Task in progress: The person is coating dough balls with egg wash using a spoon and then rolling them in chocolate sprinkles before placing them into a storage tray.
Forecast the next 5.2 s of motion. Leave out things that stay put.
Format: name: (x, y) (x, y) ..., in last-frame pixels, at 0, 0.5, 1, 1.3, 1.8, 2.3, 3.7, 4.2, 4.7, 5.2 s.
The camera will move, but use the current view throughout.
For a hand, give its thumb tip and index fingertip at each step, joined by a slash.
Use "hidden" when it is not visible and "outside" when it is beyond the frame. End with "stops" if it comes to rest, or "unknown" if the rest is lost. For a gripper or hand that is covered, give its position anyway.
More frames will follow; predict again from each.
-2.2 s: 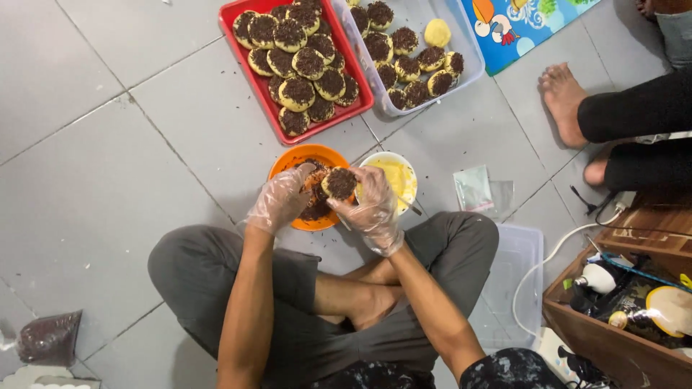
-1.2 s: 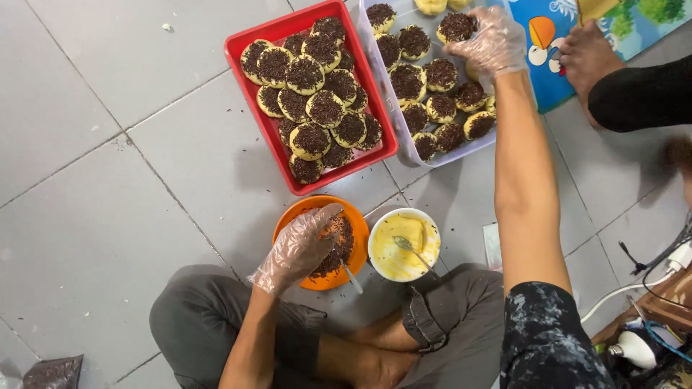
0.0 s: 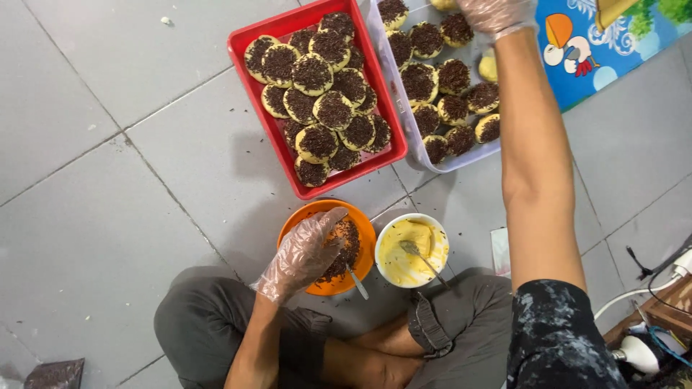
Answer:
plain yellow dough ball: (444, 3) (446, 70) (448, 134) (449, 171) (357, 241) (356, 241) (353, 250) (359, 240) (352, 248) (347, 240)
left hand: (337, 246)/(344, 208) (336, 242)/(342, 206) (332, 246)/(333, 217) (337, 267)/(339, 229) (350, 274)/(344, 245) (371, 287)/(362, 262) (365, 277)/(364, 266) (381, 309)/(370, 252) (379, 306)/(372, 254) (379, 302)/(357, 247)

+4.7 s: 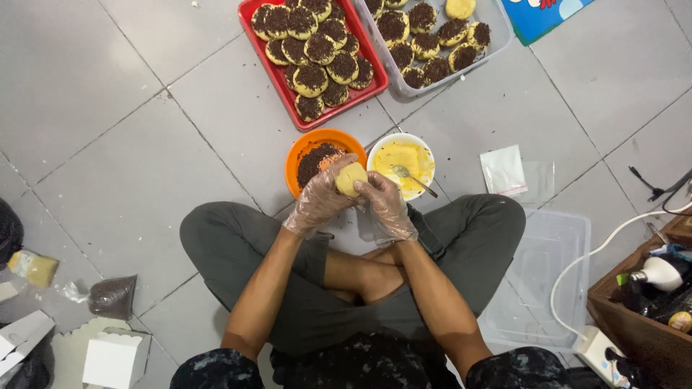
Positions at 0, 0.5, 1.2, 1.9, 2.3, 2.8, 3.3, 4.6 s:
plain yellow dough ball: (350, 179) (342, 169) (331, 163) (331, 164) (332, 163) (333, 164) (334, 163) (342, 172)
metal egg wash spoon: (413, 179) (413, 179) (405, 168) (401, 165) (397, 165) (394, 165) (399, 164) (392, 167)
left hand: (365, 198)/(353, 151) (362, 190)/(340, 147) (356, 183)/(325, 142) (356, 182)/(326, 141) (353, 180)/(327, 142) (354, 180)/(329, 142) (355, 180)/(330, 142) (363, 189)/(341, 149)
right hand: (355, 183)/(358, 181) (412, 161)/(426, 153) (406, 164)/(410, 163) (411, 161)/(405, 161) (411, 160)/(405, 160) (407, 162)/(400, 161) (412, 160)/(406, 160) (424, 162)/(413, 164)

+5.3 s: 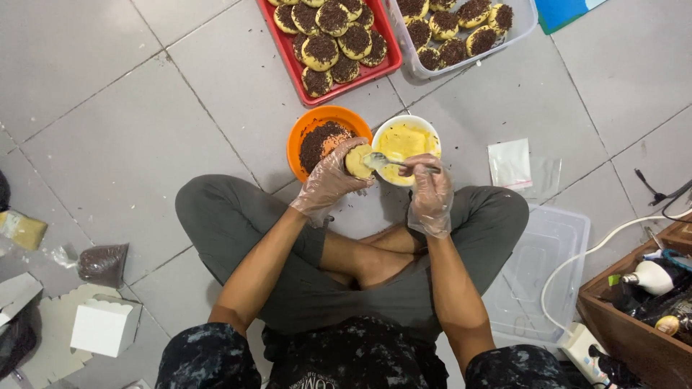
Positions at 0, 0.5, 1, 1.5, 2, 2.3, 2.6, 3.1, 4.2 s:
plain yellow dough ball: (360, 161) (362, 166) (364, 165) (359, 159) (334, 146) (345, 153) (342, 149) (355, 161) (361, 164)
metal egg wash spoon: (394, 163) (401, 164) (396, 167) (426, 150) (416, 157) (407, 150) (416, 142) (384, 165) (386, 171)
left hand: (376, 187)/(364, 140) (374, 188)/(366, 143) (378, 190)/(369, 144) (377, 185)/(360, 135) (357, 160)/(330, 123) (362, 167)/(343, 129) (361, 166)/(341, 127) (374, 189)/(360, 141) (377, 194)/(366, 143)
right hand: (418, 163)/(406, 165) (425, 160)/(413, 164) (420, 162)/(409, 165) (449, 152)/(439, 153) (425, 149)/(419, 157) (422, 141)/(415, 147) (438, 142)/(432, 142) (410, 157)/(400, 162) (408, 164)/(397, 170)

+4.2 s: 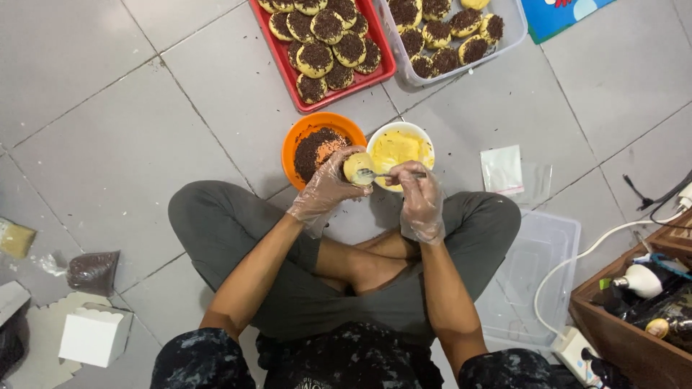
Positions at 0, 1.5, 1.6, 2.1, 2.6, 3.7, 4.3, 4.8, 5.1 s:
plain yellow dough ball: (359, 169) (348, 159) (347, 159) (350, 161) (353, 164) (355, 166) (359, 165) (346, 157) (345, 156)
metal egg wash spoon: (384, 175) (408, 153) (405, 151) (401, 164) (396, 161) (398, 168) (397, 163) (424, 160) (414, 153)
left hand: (374, 197)/(364, 148) (365, 181)/(345, 136) (366, 181)/(347, 136) (366, 186)/(350, 140) (368, 195)/(356, 143) (367, 197)/(357, 143) (369, 197)/(360, 144) (362, 182)/(345, 135) (361, 180)/(343, 134)
right hand: (405, 168)/(395, 174) (424, 144)/(417, 147) (422, 143)/(416, 146) (427, 157)/(415, 159) (419, 166)/(408, 166) (423, 166)/(408, 169) (427, 157)/(414, 159) (432, 156)/(429, 160) (424, 154)/(420, 158)

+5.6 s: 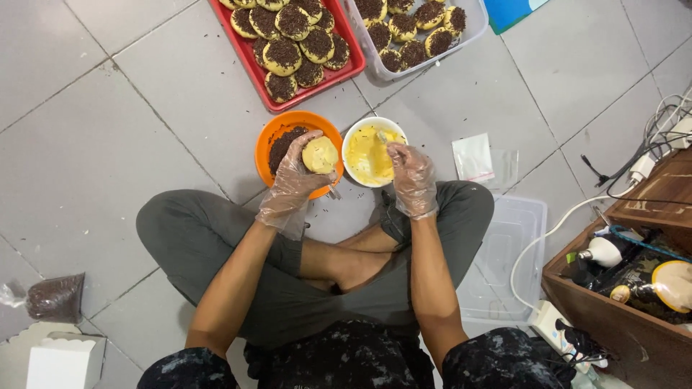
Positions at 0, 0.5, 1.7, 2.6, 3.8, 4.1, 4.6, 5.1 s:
plain yellow dough ball: (320, 155) (323, 156) (338, 168) (336, 168) (323, 158) (325, 162) (338, 173) (338, 177)
metal egg wash spoon: (386, 143) (391, 148) (378, 161) (373, 163) (373, 158) (381, 155) (363, 164) (363, 170)
left hand: (339, 179)/(317, 132) (340, 178)/(319, 133) (347, 195)/(344, 145) (348, 194)/(339, 144) (338, 181)/(320, 133) (338, 186)/(327, 138) (345, 198)/(343, 153) (344, 197)/(345, 154)
right hand: (389, 147)/(390, 148) (416, 144)/(406, 146) (395, 160)/(380, 163) (397, 157)/(385, 160) (392, 153)/(383, 156) (409, 150)/(396, 154) (382, 160)/(370, 165) (384, 160)/(373, 167)

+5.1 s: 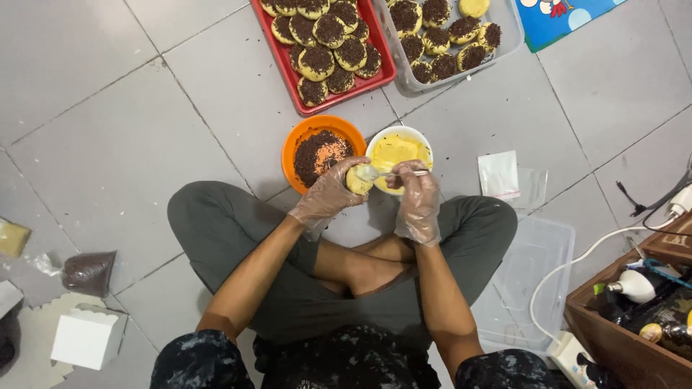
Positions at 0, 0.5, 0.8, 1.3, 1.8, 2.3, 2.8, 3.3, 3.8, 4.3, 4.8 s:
plain yellow dough ball: (360, 178) (360, 176) (360, 176) (362, 176) (361, 175) (360, 175) (360, 175) (359, 176) (357, 172) (346, 163) (352, 166)
metal egg wash spoon: (385, 174) (383, 174) (381, 177) (383, 180) (383, 178) (378, 177) (381, 178) (391, 169) (427, 159) (406, 154) (407, 162)
left hand: (364, 199)/(369, 157) (363, 197)/(366, 153) (364, 197)/(367, 154) (366, 197)/(369, 155) (365, 197)/(368, 155) (365, 195)/(368, 155) (368, 195)/(371, 156) (369, 196)/(372, 156) (371, 197)/(368, 153) (362, 183)/(355, 143) (367, 189)/(361, 147)
right hand: (407, 165)/(396, 172) (406, 165)/(396, 170) (403, 165)/(393, 170) (402, 166)/(391, 176) (398, 171)/(388, 180) (390, 178)/(380, 185) (395, 174)/(383, 182) (415, 163)/(404, 167) (445, 157)/(435, 159) (406, 165)/(408, 158) (435, 159)/(422, 159)

